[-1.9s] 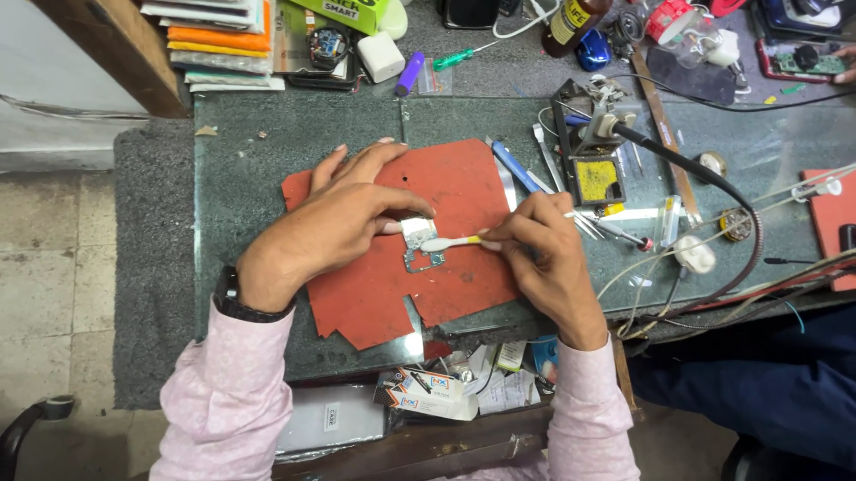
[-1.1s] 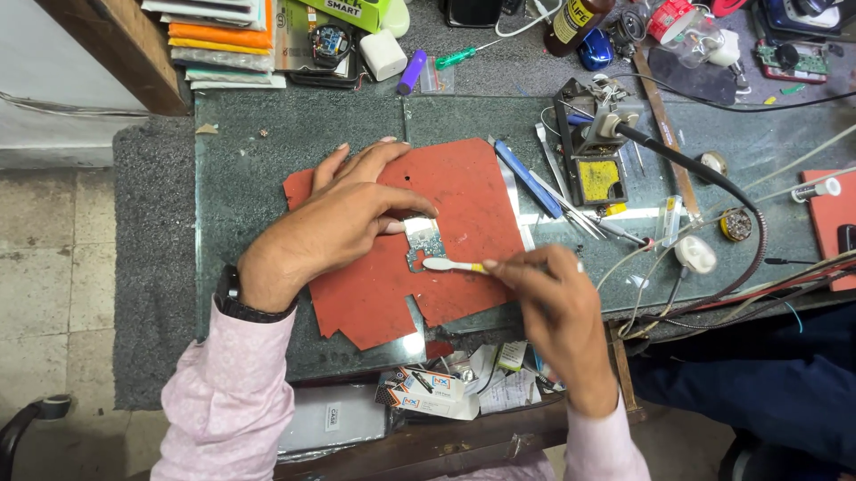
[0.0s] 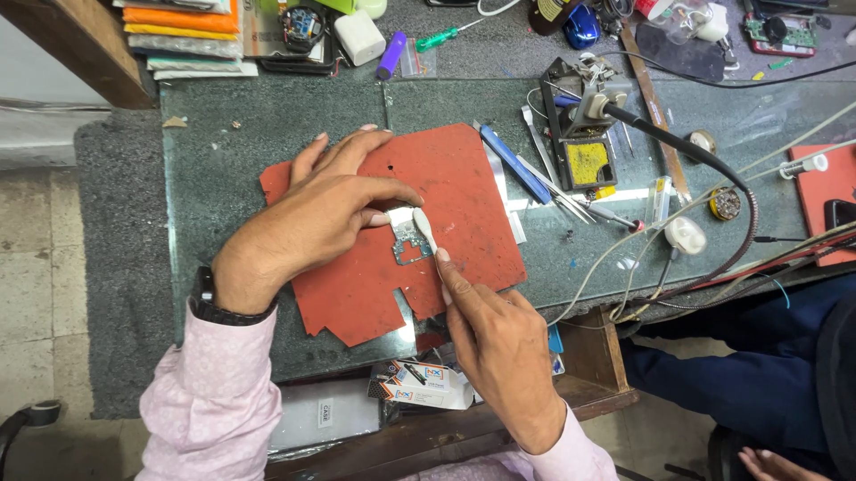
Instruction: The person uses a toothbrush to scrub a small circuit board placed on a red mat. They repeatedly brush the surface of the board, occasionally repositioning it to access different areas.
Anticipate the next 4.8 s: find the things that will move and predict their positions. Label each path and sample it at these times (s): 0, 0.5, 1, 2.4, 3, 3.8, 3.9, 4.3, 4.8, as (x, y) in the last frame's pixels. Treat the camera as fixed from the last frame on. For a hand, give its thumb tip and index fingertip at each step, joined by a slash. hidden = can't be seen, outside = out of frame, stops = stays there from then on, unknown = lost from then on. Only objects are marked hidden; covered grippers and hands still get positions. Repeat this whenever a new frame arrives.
white and yellow toothbrush: (436, 251) (439, 253) (445, 262) (438, 246) (421, 265) (439, 256) (418, 266) (419, 266) (436, 257)
left hand: (380, 219)/(414, 199) (379, 216)/(411, 194) (380, 216)/(392, 195) (382, 219)/(392, 198) stops
right hand: (452, 302)/(442, 251) (458, 311)/(446, 255) (464, 314)/(449, 259) (454, 301)/(444, 251) (439, 316)/(427, 266) (455, 305)/(446, 259) (440, 312)/(425, 260) (441, 309)/(430, 272) (460, 296)/(451, 259)

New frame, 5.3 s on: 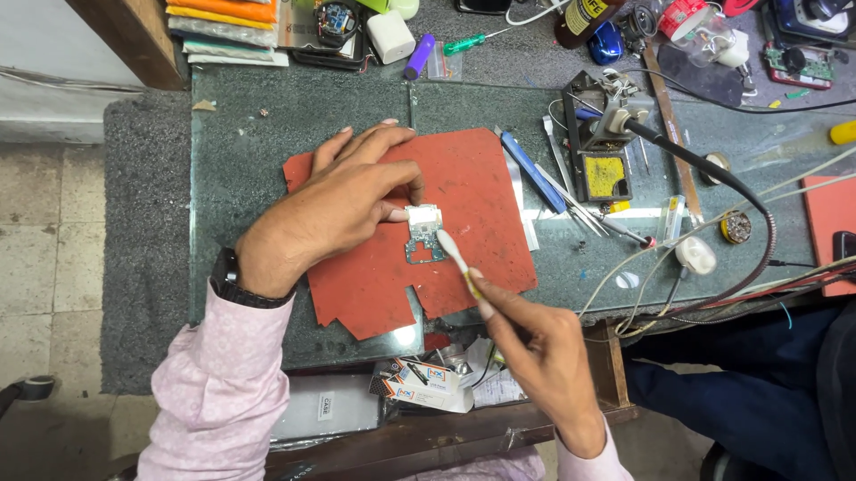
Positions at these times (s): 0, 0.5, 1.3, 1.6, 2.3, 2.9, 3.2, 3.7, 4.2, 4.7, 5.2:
white and yellow toothbrush: (472, 283) (468, 231) (479, 221) (488, 220) (460, 232) (470, 226) (470, 224) (472, 223) (465, 228) (455, 226) (460, 222)
left hand: (402, 218)/(408, 198) (396, 212)/(407, 194) (389, 211)/(431, 204) stops
right hand: (482, 309)/(476, 269) (507, 246)/(478, 224) (475, 222)/(481, 216) (486, 219)/(494, 216) (472, 231)/(485, 227) (468, 230)/(478, 224) (471, 224)/(482, 220) (471, 224)/(478, 222) (468, 232)/(482, 226) (469, 229)/(477, 220) (470, 225)/(477, 213)

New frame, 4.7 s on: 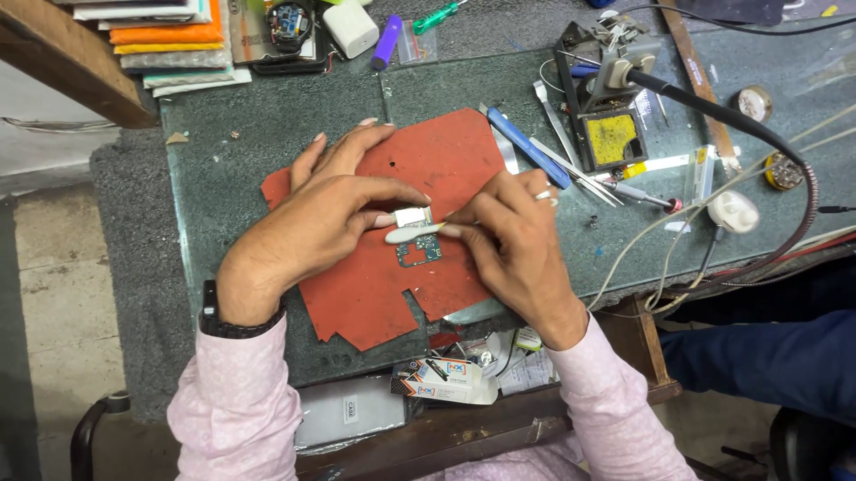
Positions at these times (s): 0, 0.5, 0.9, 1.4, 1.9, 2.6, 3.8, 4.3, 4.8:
white and yellow toothbrush: (444, 227) (449, 222) (452, 234) (442, 234) (448, 232) (457, 233) (468, 220) stops
right hand: (460, 228)/(467, 218) (461, 224)/(466, 210) (457, 238)/(469, 232) (453, 238)/(463, 231) (462, 232)/(472, 227) (456, 236)/(463, 231) (477, 219)/(485, 213) (466, 217)/(470, 212) (471, 221)/(475, 216)

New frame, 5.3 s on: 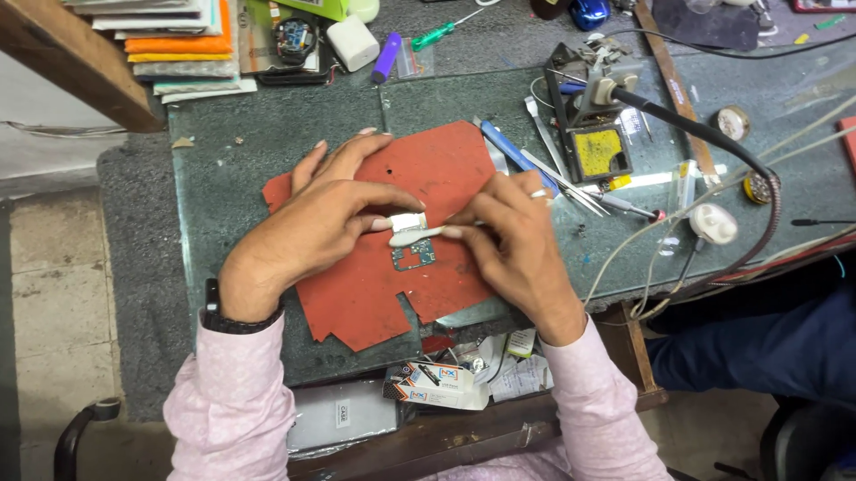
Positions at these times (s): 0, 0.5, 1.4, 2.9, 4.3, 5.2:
left hand: (376, 223)/(415, 211) (379, 224)/(413, 211) (381, 223)/(413, 212) (383, 223)/(416, 208) (452, 316)/(470, 285) (500, 359)/(515, 317)
right hand: (461, 229)/(475, 225) (461, 227)/(468, 220) (456, 239)/(465, 233) (463, 229)/(465, 220) (470, 226)/(462, 212) (473, 223)/(463, 209)

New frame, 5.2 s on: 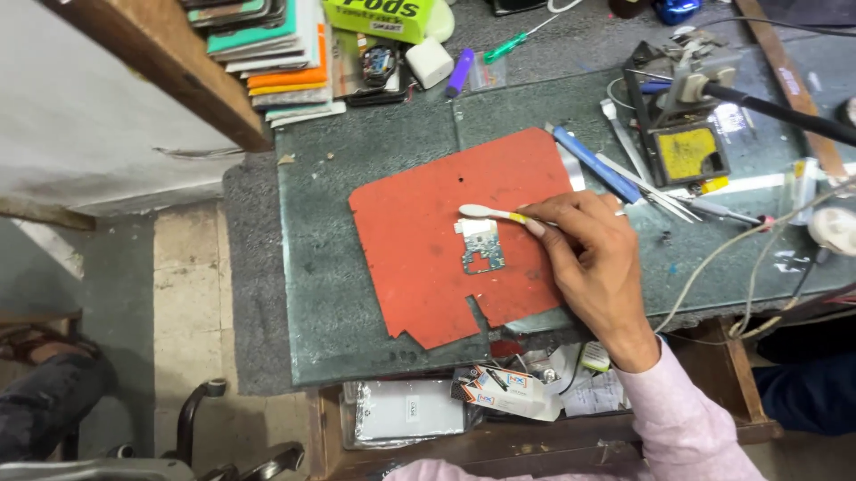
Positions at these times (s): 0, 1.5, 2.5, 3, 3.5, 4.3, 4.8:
white and yellow toothbrush: (522, 218) (532, 252) (515, 242) (562, 212) (533, 202) (510, 213) (500, 228)
small circuit board with silver shield: (480, 246) (478, 236) (471, 242) (474, 239) (470, 233) stops
left hand: (571, 368)/(588, 326) (474, 262)/(460, 222) (455, 255)/(451, 205) (462, 256)/(448, 202) (464, 264)/(437, 217) (463, 266)/(438, 225) (461, 264)/(428, 215)
right hand: (540, 226)/(530, 211) (567, 300)/(538, 248) (528, 264)/(515, 236) (591, 220)/(574, 204) (550, 207)/(547, 192) (522, 220)/(525, 209) (511, 235)/(516, 224)

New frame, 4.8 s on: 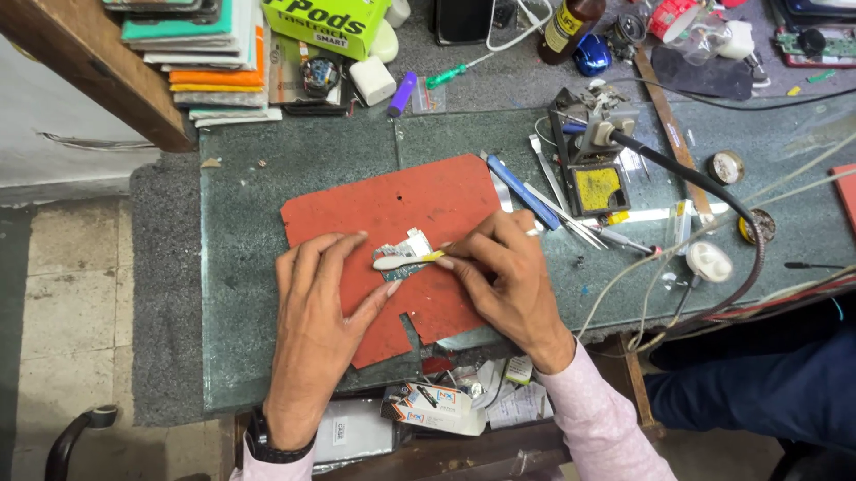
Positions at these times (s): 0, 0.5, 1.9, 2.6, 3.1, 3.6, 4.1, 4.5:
white and yellow toothbrush: (433, 257) (437, 249) (435, 243) (443, 253) (468, 250) (484, 246) (473, 251) (462, 250)
left hand: (392, 291)/(360, 240) (391, 296)/(370, 244) (392, 293)/(366, 242) (389, 291)/(383, 243) (398, 292)/(369, 264) (416, 303)/(406, 234) (439, 281)/(401, 209) (400, 289)/(384, 216)
right hand: (443, 263)/(449, 252) (450, 255)/(454, 245) (457, 248)/(457, 235) (463, 258)/(463, 249) (486, 253)/(488, 244) (496, 254)/(500, 242) (483, 257)/(486, 246) (475, 257)/(478, 246)

